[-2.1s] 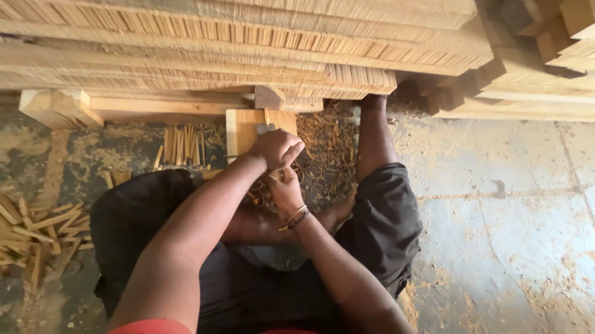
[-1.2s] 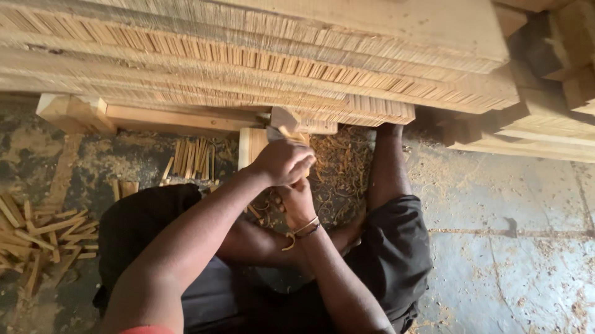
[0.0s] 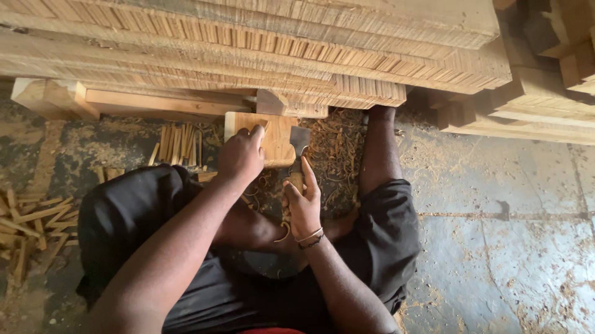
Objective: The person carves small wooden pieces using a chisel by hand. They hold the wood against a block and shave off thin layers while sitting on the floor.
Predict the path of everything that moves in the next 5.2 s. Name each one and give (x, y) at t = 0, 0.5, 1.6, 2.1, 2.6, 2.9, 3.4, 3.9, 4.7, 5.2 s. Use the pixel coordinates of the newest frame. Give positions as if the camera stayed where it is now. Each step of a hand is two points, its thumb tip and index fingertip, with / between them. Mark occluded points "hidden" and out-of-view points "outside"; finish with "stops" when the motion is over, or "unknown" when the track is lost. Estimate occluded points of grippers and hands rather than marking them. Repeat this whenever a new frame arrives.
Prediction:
wide-bladed chisel with wooden handle: (297, 159) (289, 163) (287, 180) (276, 179) (281, 163) (276, 151) (273, 140) (321, 123) (299, 150) (294, 154)
left hand: (260, 149)/(256, 140) (257, 149)/(257, 146) (311, 186)/(306, 185) (310, 182)/(300, 188) (311, 163)/(300, 168) (307, 147)/(301, 148) (305, 132)/(297, 137) (253, 116)/(254, 110) (275, 147)/(270, 140) (272, 147)/(271, 133)
right hand: (284, 184)/(302, 158) (277, 186)/(293, 159) (279, 211)/(283, 199) (271, 210)/(274, 205) (273, 190)/(275, 186) (269, 175)/(271, 168) (264, 162)/(265, 150) (308, 152)/(326, 122) (294, 172)/(304, 148) (289, 176)/(299, 152)

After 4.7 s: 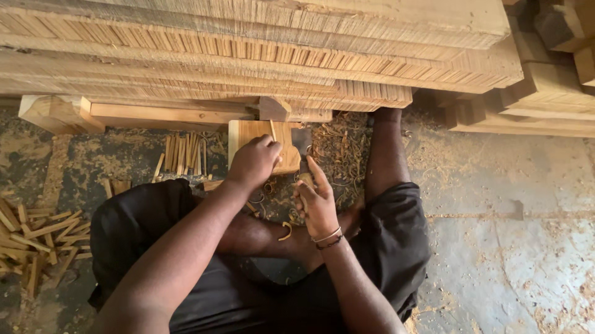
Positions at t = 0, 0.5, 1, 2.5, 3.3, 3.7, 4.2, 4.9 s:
wide-bladed chisel with wooden handle: (304, 161) (299, 164) (287, 189) (282, 150) (277, 149) (308, 153) (318, 152) (303, 147)
thin wooden stick: (274, 135) (274, 136) (274, 136) hidden hidden (264, 136) (290, 136) (257, 144)
left hand: (280, 157)/(274, 150) (277, 157)/(275, 143) (316, 194)/(311, 194) (315, 149)/(305, 154) (256, 109)/(258, 108) (271, 141)/(256, 133) (288, 139)/(292, 119) (259, 123)/(259, 122)
right hand: (299, 184)/(309, 158) (294, 187)/(304, 162) (279, 216)/(284, 205) (274, 176)/(275, 171) (276, 166)/(282, 143) (312, 171)/(311, 146) (309, 178)/(326, 150) (304, 178)/(314, 149)

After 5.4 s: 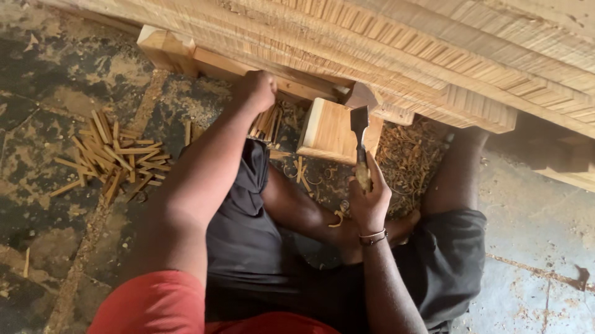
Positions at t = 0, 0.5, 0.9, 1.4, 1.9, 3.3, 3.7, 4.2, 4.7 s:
wide-bladed chisel with wooden handle: (361, 148) (353, 149) (339, 149) (332, 150) (330, 154) (393, 160) (378, 159) (372, 162) (369, 161)
thin wooden stick: hidden hidden hidden hidden hidden (363, 145) (346, 123) (345, 136) (348, 127)
left hand: (265, 93)/(268, 94) (261, 73)/(265, 77) (113, 137)/(111, 134) (92, 151)/(85, 151) (96, 148)/(96, 146) (348, 140)/(344, 140) (332, 134)/(326, 131) (330, 120)/(332, 120) (329, 121)/(328, 122)
right hand: (356, 180)/(369, 153) (349, 179)/(360, 154) (337, 174)/(344, 152) (328, 176)/(335, 152) (323, 177)/(330, 155) (377, 179)/(392, 165) (365, 180)/(379, 164) (360, 181)/(374, 166) (358, 180)/(370, 165)

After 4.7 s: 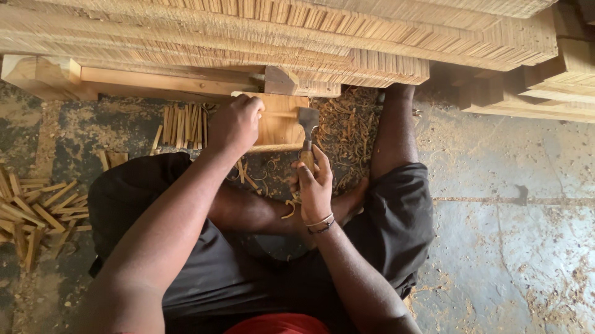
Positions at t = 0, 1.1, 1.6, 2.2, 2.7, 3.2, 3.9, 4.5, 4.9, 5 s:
wide-bladed chisel with wooden handle: (308, 143) (308, 141) (309, 141) (307, 143) (286, 169) (284, 168) (285, 132) (308, 127) (326, 138) (324, 137)
thin wooden stick: (277, 113) (277, 108) (277, 110) (278, 109) (274, 112) (274, 112) hidden hidden (285, 111) (286, 122)
left hand: (257, 111)/(257, 112) (270, 124)/(275, 122) (267, 126)/(272, 119) (278, 131)/(278, 119) (316, 185)/(307, 185) (314, 179)/(305, 180) (317, 137)/(308, 140) (293, 86)/(289, 91) (279, 115)/(271, 108) (282, 121)/(280, 117)
right hand: (301, 165)/(311, 146) (300, 164)/(311, 146) (301, 166)/(313, 145) (297, 168)/(309, 147) (281, 208)/(282, 199) (281, 202)/(281, 198) (279, 164)/(280, 160) (298, 157)/(315, 129) (313, 160)/(333, 136) (311, 160)/(331, 135)

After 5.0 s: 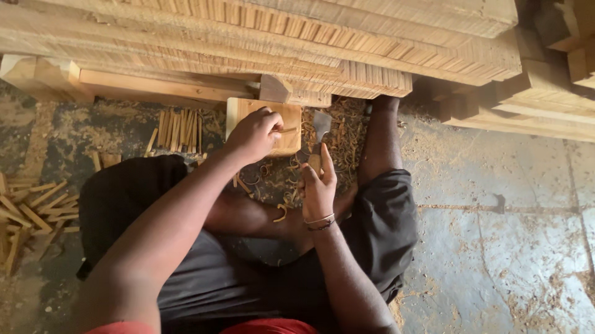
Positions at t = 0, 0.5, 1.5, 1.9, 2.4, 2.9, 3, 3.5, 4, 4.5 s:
wide-bladed chisel with wooden handle: (317, 146) (284, 155) (302, 147) (295, 152) (294, 149) stops
thin wooden stick: (282, 131) (298, 128) (288, 110) (299, 127) (282, 109) (281, 109) (279, 110) (280, 109) (266, 115) (270, 116)
left hand: (277, 131)/(276, 127) (298, 135)/(303, 122) (297, 121)/(291, 112) (303, 130)/(299, 122) (282, 103)/(278, 96) (281, 104)/(273, 90) (282, 108)/(273, 88) (280, 119)/(279, 101) (273, 128)/(261, 116) (269, 138)/(261, 132)
right hand: (305, 167)/(323, 144) (274, 171)/(282, 148) (290, 172)/(307, 146) (283, 174)/(298, 147) stops

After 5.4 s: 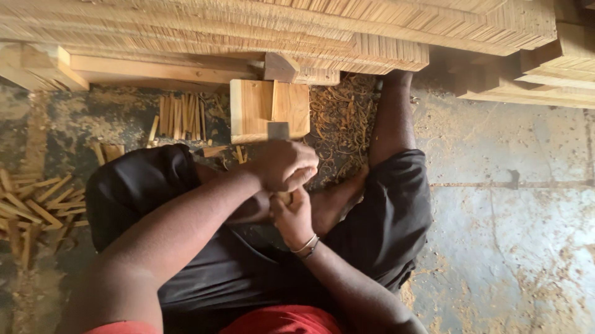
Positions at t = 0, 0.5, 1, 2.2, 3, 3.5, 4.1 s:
wide-bladed chisel with wooden handle: (281, 158) (275, 159) (275, 158) (281, 138) (282, 115) (334, 112) (319, 126)
left hand: (311, 170)/(303, 170) (308, 172)/(302, 171) (307, 171)/(299, 171) (318, 138)/(306, 139) (319, 104)/(310, 111) (252, 84)/(249, 80) (276, 136)/(283, 138)
right hand: (274, 195)/(277, 181) (268, 195)/(270, 186) (268, 195)/(269, 186) (274, 166)/(275, 156) (274, 140)/(277, 125) (319, 144)/(340, 114) (307, 148)/(325, 122)

